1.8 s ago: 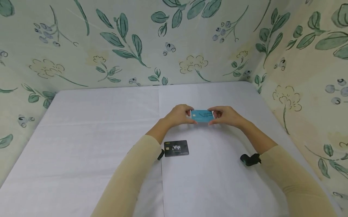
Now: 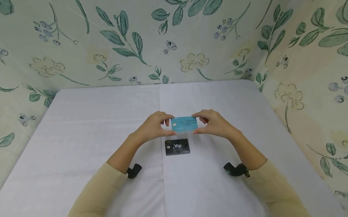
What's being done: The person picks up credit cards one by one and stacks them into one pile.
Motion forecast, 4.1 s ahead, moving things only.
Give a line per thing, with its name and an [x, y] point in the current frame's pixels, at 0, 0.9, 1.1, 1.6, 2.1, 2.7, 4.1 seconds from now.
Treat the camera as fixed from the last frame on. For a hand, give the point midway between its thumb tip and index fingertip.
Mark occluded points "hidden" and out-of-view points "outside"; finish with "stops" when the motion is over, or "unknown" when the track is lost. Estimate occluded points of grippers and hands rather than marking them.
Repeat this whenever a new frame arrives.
light blue VIP card: [184, 124] [182, 136] [180, 139] [179, 142] [178, 144] stops
left hand: [178, 128] [174, 141] [173, 143] [172, 146] [171, 148] stops
right hand: [195, 126] [193, 139] [191, 141] [189, 144] [188, 147] stops

